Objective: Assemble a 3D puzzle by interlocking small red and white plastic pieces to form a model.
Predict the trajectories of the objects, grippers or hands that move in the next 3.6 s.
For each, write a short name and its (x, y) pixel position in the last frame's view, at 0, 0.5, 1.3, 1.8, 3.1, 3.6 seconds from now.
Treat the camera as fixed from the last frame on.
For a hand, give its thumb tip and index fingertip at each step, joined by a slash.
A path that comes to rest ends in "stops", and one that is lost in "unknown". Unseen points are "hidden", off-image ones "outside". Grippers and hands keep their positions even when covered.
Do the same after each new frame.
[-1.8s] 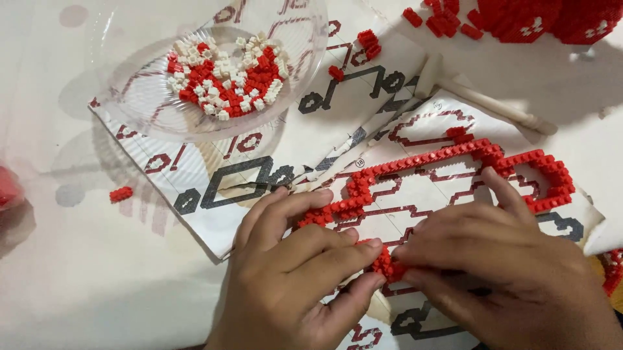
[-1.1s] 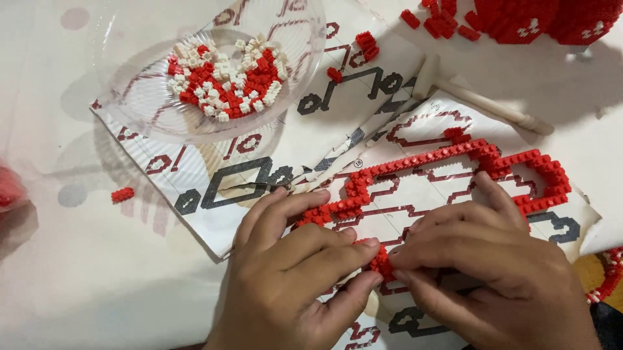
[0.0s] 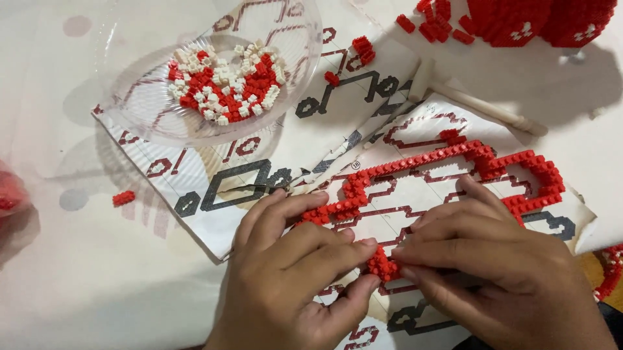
large red brick outline frame: (430, 196) (430, 196) (430, 195) (439, 212) (498, 171) (465, 198)
left hand: (372, 266)/(372, 253) (372, 265)/(371, 254) (373, 265)/(372, 253) (386, 283)/(379, 236) (359, 297)/(340, 301) outside/(351, 313)
right hand: (404, 273)/(397, 263) (396, 269)/(399, 267) (397, 271)/(396, 266) (422, 293)/(418, 265) (539, 222)/(534, 226) (490, 262)/(478, 250)

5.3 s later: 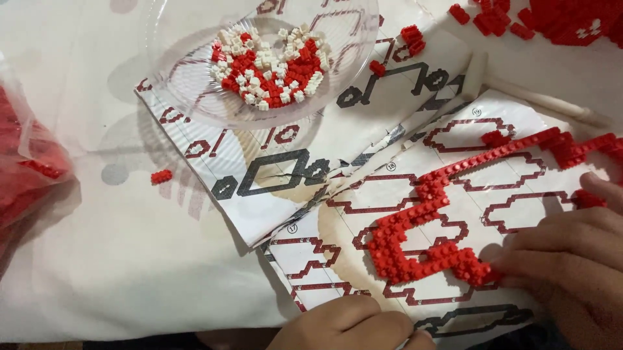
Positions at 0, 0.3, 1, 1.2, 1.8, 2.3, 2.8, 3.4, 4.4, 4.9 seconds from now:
large red brick outline frame: (501, 199) (505, 195) (505, 200) (504, 200) (516, 177) (516, 178) (518, 179) (532, 183) (528, 179) (520, 177)
left hand: (430, 338)/outside (431, 334)/outside (451, 295)/(453, 274) (450, 302)/(454, 284) (346, 276)/(333, 226) (337, 271)/(338, 227) (337, 270)/(336, 226) (335, 269)/(336, 225) (333, 269)/(336, 225) (334, 274)/(334, 223)
right hand: (513, 275)/(488, 253) (517, 269)/(500, 252) (509, 275)/(493, 255) (507, 272)/(495, 255) (533, 246)/(526, 224) (531, 244)/(527, 224) (522, 273)/(516, 208) (466, 249)/(480, 196) (460, 232)/(466, 201) (460, 234)/(471, 202)

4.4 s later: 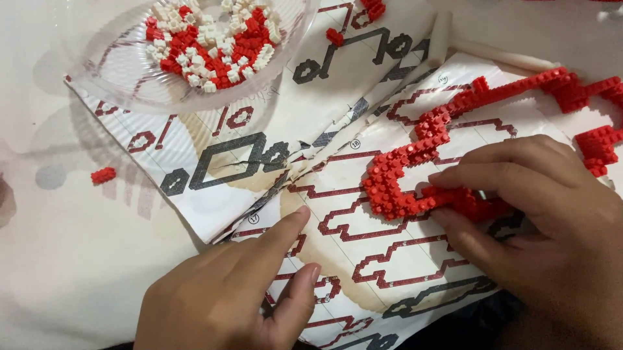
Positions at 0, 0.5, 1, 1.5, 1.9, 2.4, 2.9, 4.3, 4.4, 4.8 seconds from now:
large red brick outline frame: (496, 144) (488, 143) (487, 143) (489, 143) (501, 147) (568, 182) (606, 189) (596, 182) (597, 188) (583, 179)
left hand: (301, 257)/(299, 210) (301, 262)/(297, 209) (302, 263)/(297, 210) (302, 261)/(298, 211) (355, 297)/(341, 238) (460, 277)/(436, 174) (480, 291)/(451, 191) (451, 255)/(445, 198) (450, 250)/(445, 193) (441, 233)/(434, 177)
right hand: (431, 206)/(435, 173) (432, 208)/(440, 174) (434, 211)/(439, 174) (433, 211)/(440, 174) (436, 203)/(439, 182) (467, 271)/(479, 219) (481, 279)/(482, 273) (486, 258)/(461, 258) (502, 273)/(462, 250) (491, 254)/(485, 232)

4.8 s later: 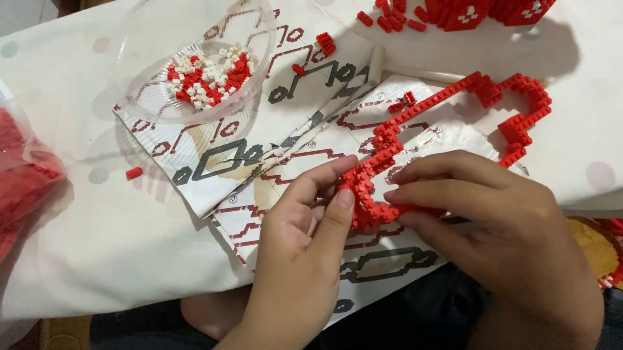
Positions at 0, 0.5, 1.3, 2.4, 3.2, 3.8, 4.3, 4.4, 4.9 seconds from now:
small red brick zigzag section: hidden hidden hidden hidden (315, 177) (271, 270) (297, 259) (304, 260) (335, 276)
left hand: (350, 192)/(358, 159) (364, 186)/(354, 148) (350, 171)/(334, 177) (349, 174)/(350, 153) (323, 175)/(319, 148) (263, 223)/(241, 213) (284, 228)/(258, 224) (289, 230)/(262, 222) (321, 274)/(281, 237)
right hand: (403, 215)/(394, 196) (400, 200)/(389, 192) (395, 199)/(360, 151) (373, 203)/(357, 158) (389, 216)/(355, 162) (433, 188)/(405, 138) (340, 268)/(347, 225) (347, 266)/(348, 233) (376, 277)/(374, 270)

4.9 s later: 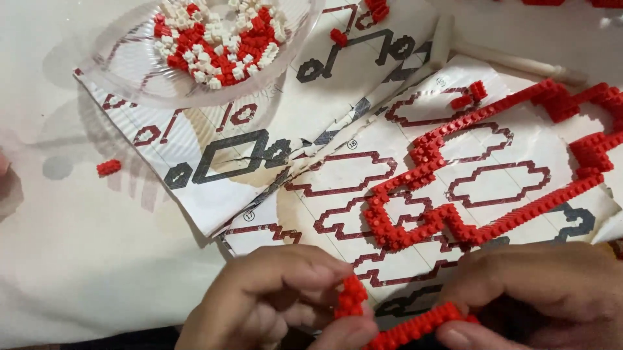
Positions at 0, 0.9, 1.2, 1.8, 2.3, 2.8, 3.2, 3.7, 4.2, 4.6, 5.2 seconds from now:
small red brick zigzag section: (394, 329) (336, 337) (418, 275) (483, 226) (487, 213) (491, 195) (484, 187) (434, 209) (438, 208) stops
left hand: (376, 325)/(326, 278) (310, 302)/(321, 270) (292, 266)/(283, 227) (286, 253)/(292, 217) (303, 262)/(313, 238) (306, 259)/(315, 247) (312, 264)/(315, 243) (337, 284)/(347, 252) (406, 299)/(406, 242) (408, 244)/(408, 242) (403, 247)/(406, 243)

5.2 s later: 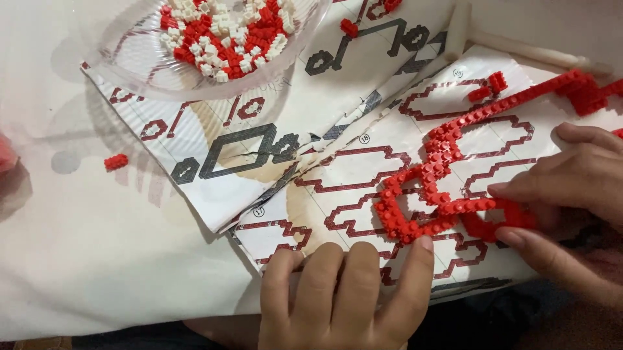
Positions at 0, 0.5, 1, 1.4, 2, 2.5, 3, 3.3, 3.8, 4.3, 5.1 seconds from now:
small red brick zigzag section: (453, 204) (449, 204) (426, 217) (420, 219) (417, 222) (416, 223) (416, 221) (416, 222) (418, 221) (417, 221) (437, 198)
right hand: (503, 242)/(496, 184) (496, 240)/(490, 183) (478, 237)/(473, 187) (471, 240)/(465, 195) (469, 239)/(462, 196) (466, 241)/(457, 199) (467, 239)/(457, 195) (466, 239)/(458, 196) (468, 236)/(462, 193) (466, 235)/(459, 195) (482, 229)/(479, 176)

